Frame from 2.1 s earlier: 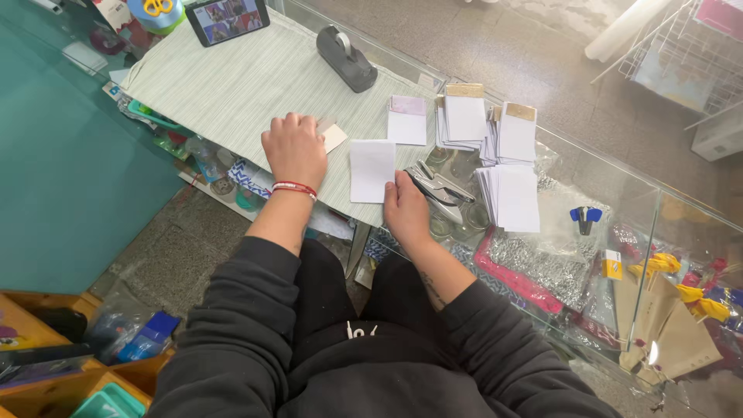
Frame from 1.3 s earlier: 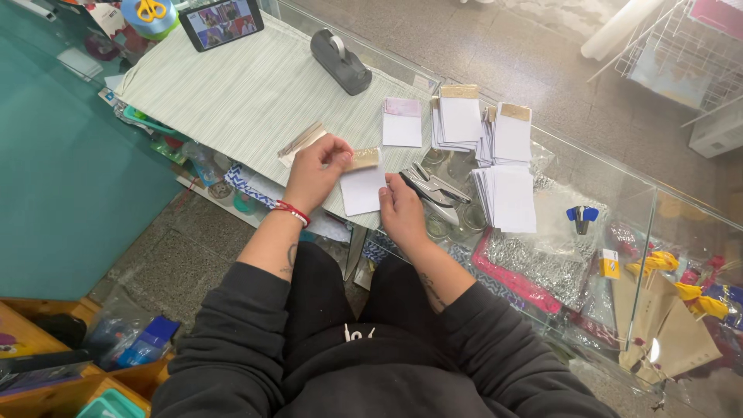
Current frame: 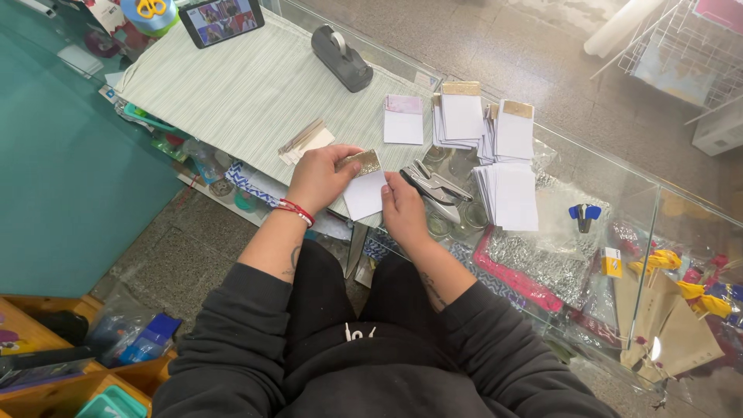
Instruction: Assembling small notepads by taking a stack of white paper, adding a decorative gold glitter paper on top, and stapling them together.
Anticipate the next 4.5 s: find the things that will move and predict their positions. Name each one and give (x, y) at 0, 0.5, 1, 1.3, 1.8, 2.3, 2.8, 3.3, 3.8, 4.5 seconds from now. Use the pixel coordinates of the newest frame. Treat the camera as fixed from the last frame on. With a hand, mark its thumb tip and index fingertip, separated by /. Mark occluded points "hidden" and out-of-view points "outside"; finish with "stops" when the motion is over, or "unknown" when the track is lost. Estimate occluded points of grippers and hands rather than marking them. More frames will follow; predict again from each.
stack of white paper: (363, 193) (363, 199) (375, 163) (401, 185) (402, 186) (399, 183) (396, 182) (401, 184) (389, 148) (343, 131)
gold glitter paper strip: (361, 164) (353, 168) (344, 162) (380, 183) (381, 186) (377, 188) (372, 189) (373, 190) (380, 179) (368, 153)
metal plier stapler: (435, 188) (435, 188) (435, 188) (435, 188) (435, 188) (435, 188) (435, 188) (435, 188) (435, 188) (420, 183)
left hand: (356, 168)/(361, 155) (354, 174)/(351, 167) (348, 155)/(351, 150) (386, 173)/(391, 174) (388, 176)/(393, 178) (387, 177)/(391, 178) (381, 176)/(387, 176) (384, 177)/(387, 176) (376, 175)/(371, 166) (363, 160)/(356, 150)
right hand: (387, 188)/(375, 178) (387, 188)/(372, 177) (374, 203)/(401, 149) (350, 222)/(380, 160) (353, 217)/(382, 160) (353, 218)/(375, 169) (352, 219)/(375, 170) (353, 219)/(370, 175) (391, 183)/(393, 191) (412, 201)/(439, 185)

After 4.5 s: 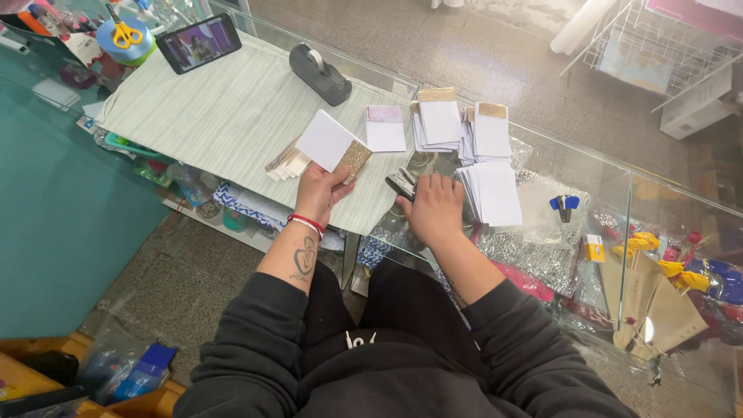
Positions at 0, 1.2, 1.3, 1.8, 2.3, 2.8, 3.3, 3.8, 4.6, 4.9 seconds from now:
stack of white paper: (327, 142) (330, 145) (330, 145) (329, 142) (329, 141) (331, 141) (331, 144) (371, 175) (383, 165) (387, 127)
gold glitter paper strip: (353, 161) (358, 164) (357, 164) (357, 160) (357, 160) (355, 163) (347, 172) (358, 204) (354, 156) (382, 104)
metal plier stapler: (406, 186) (367, 181) (367, 181) (369, 176) (368, 174) (370, 182) (375, 200) (390, 197) stops
left hand: (349, 168)/(341, 159) (352, 175)/(345, 162) (350, 175)/(343, 162) (353, 174)/(346, 165) (354, 172)/(348, 167) (350, 174)/(345, 169) (349, 176)/(341, 168) (353, 200)/(360, 168) (330, 168)/(329, 152) (345, 173)/(341, 155)
right hand: (400, 204)/(424, 187) (365, 197)/(379, 187) (365, 194)/(380, 188) (366, 187)/(382, 188) (366, 187)/(382, 187) (367, 199)/(381, 186) (368, 219)/(389, 189) (374, 170)/(389, 149) (402, 157)/(395, 147) (407, 140)/(399, 130)

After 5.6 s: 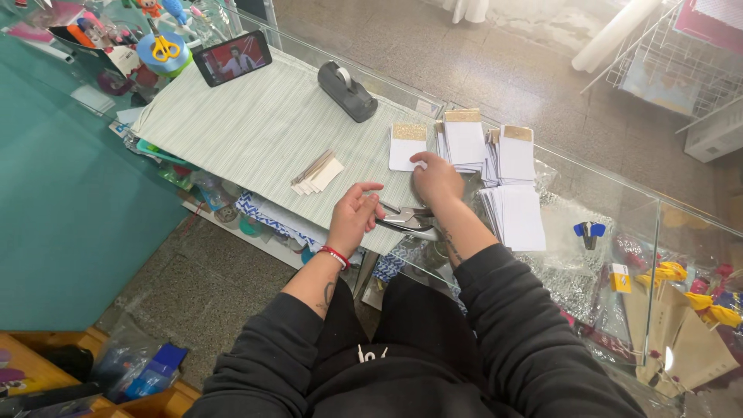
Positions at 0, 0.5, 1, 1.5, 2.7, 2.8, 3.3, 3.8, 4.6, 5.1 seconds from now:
stack of white paper: (521, 218) (521, 218) (517, 210) (513, 211) (517, 215) (517, 215) (504, 206) (390, 201) stops
left hand: (375, 193)/(381, 186) (397, 221)/(400, 220) (399, 225)/(406, 221) (395, 227)/(402, 225) (393, 226)/(400, 224) (393, 225)/(400, 224) (396, 220)/(403, 217) (377, 205)/(383, 195) stops
right hand: (418, 170)/(412, 164) (424, 198)/(422, 186) (492, 228)/(497, 216) (498, 233)/(513, 228) (513, 230)/(539, 212) (512, 230)/(537, 214) (514, 210)/(519, 212) (402, 207)/(403, 203) (401, 211)/(405, 197) (400, 212)/(402, 205)

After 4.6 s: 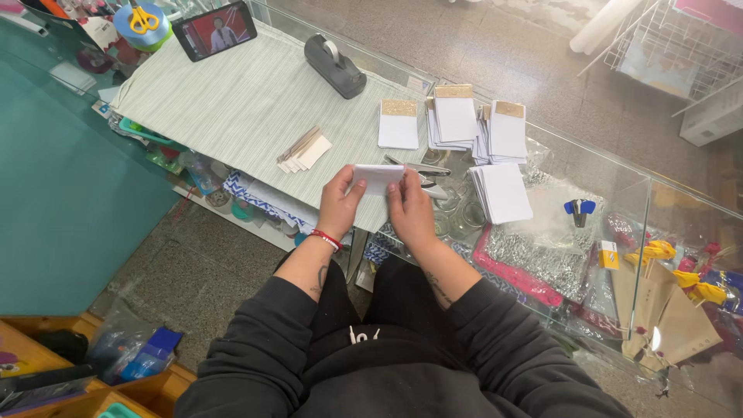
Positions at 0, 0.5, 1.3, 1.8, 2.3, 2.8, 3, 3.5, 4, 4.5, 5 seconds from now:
stack of white paper: (378, 179) (377, 179) (374, 180) (374, 177) (370, 186) (368, 190) (369, 189) (371, 190) (372, 197) (374, 198) (377, 169)
gold glitter paper strip: hidden hidden hidden hidden (319, 147) (352, 154) (359, 158) (365, 163) (366, 170) (365, 172) (345, 167)
left hand: (362, 182)/(367, 171) (363, 184)/(368, 172) (367, 187)/(366, 170) (349, 188)/(353, 157) (302, 150)/(305, 145) (339, 152)/(338, 153) (352, 160)/(347, 160) (354, 164)/(361, 160) (358, 175)/(364, 158) (360, 179)/(364, 162) (356, 161)/(353, 149)
right hand: (391, 187)/(395, 174) (390, 190)/(392, 182) (387, 191)/(388, 179) (390, 190)/(390, 176) (388, 193)/(383, 179) (387, 195)/(380, 179) (387, 195)/(380, 179) (390, 193)/(381, 179) (389, 193)/(380, 178) (391, 192)/(380, 178) (396, 178)/(406, 155)

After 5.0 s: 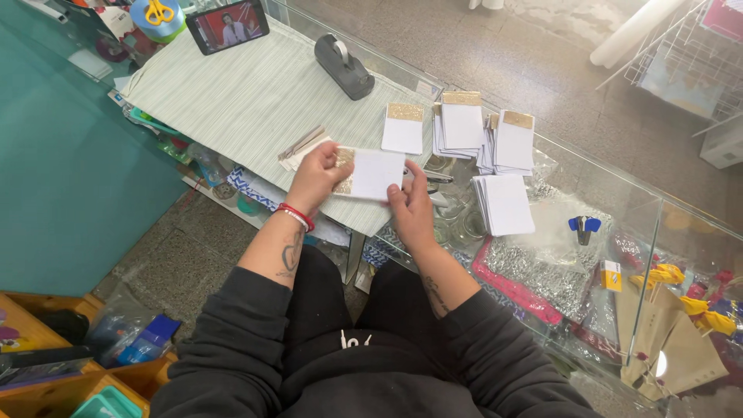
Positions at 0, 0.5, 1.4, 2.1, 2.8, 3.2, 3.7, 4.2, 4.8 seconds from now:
metal plier stapler: (433, 182) (433, 182) (417, 181) (401, 185) (382, 193) (376, 187) (369, 180) (370, 179) (377, 176)
stack of white paper: (376, 174) (384, 157) (360, 144) (345, 137) (347, 140) (346, 138) (344, 137) (343, 138) (350, 130)
gold glitter paper strip: (344, 171) (375, 184) (372, 174) (364, 165) (368, 167) (370, 165) stops
left hand: (356, 165)/(354, 152) (374, 184)/(363, 179) (362, 175)/(361, 175) (353, 168)/(353, 167) (358, 167)/(358, 164) (357, 168)/(358, 165) (356, 169)/(356, 167) (354, 170)/(354, 167) (358, 169)/(354, 174)
right hand: (394, 186)/(407, 162) (388, 185)/(385, 189) (398, 189)/(402, 170) (393, 195)/(418, 169) (376, 206)/(395, 182) (372, 196)/(388, 184) (359, 201)/(375, 203) (363, 197)/(377, 202) (365, 198)/(376, 202)

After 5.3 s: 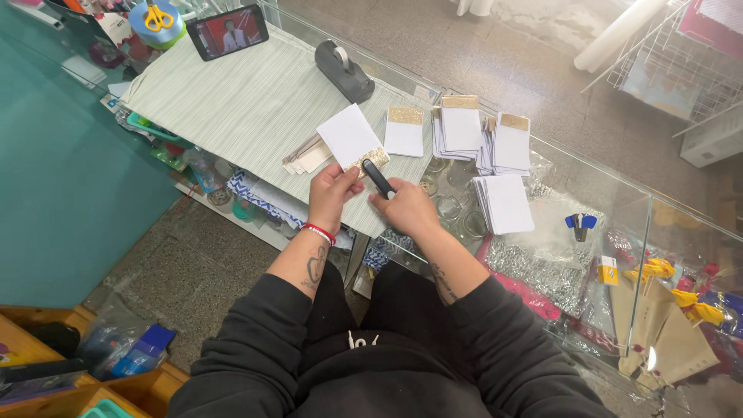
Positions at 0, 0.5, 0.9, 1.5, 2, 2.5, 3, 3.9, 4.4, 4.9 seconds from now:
metal plier stapler: (378, 180) (387, 194) (386, 197) (401, 208) (398, 201) stops
stack of white paper: (349, 136) (342, 136) (370, 144) (379, 187) (377, 188) (378, 197) (390, 164) (402, 134) stops
gold glitter paper strip: (369, 161) (362, 160) (366, 175) (353, 173) (351, 172) (361, 174) (382, 139) (406, 114) stops
left hand: (357, 168)/(357, 170) (348, 165)/(349, 165) (367, 176)/(361, 169) (355, 163)/(358, 172) (352, 161)/(355, 174) (363, 167)/(362, 178) (353, 168)/(339, 148) (355, 171)/(363, 163) (363, 180)/(371, 178) (366, 184)/(375, 183)
right hand: (369, 198)/(379, 199) (380, 213)/(399, 184) (379, 215)/(400, 186) (388, 214)/(405, 190) (387, 236)/(396, 181) (396, 198)/(392, 169) (411, 172)/(400, 162) (410, 150)/(404, 137) (427, 169)/(422, 159) (485, 213)/(512, 203)

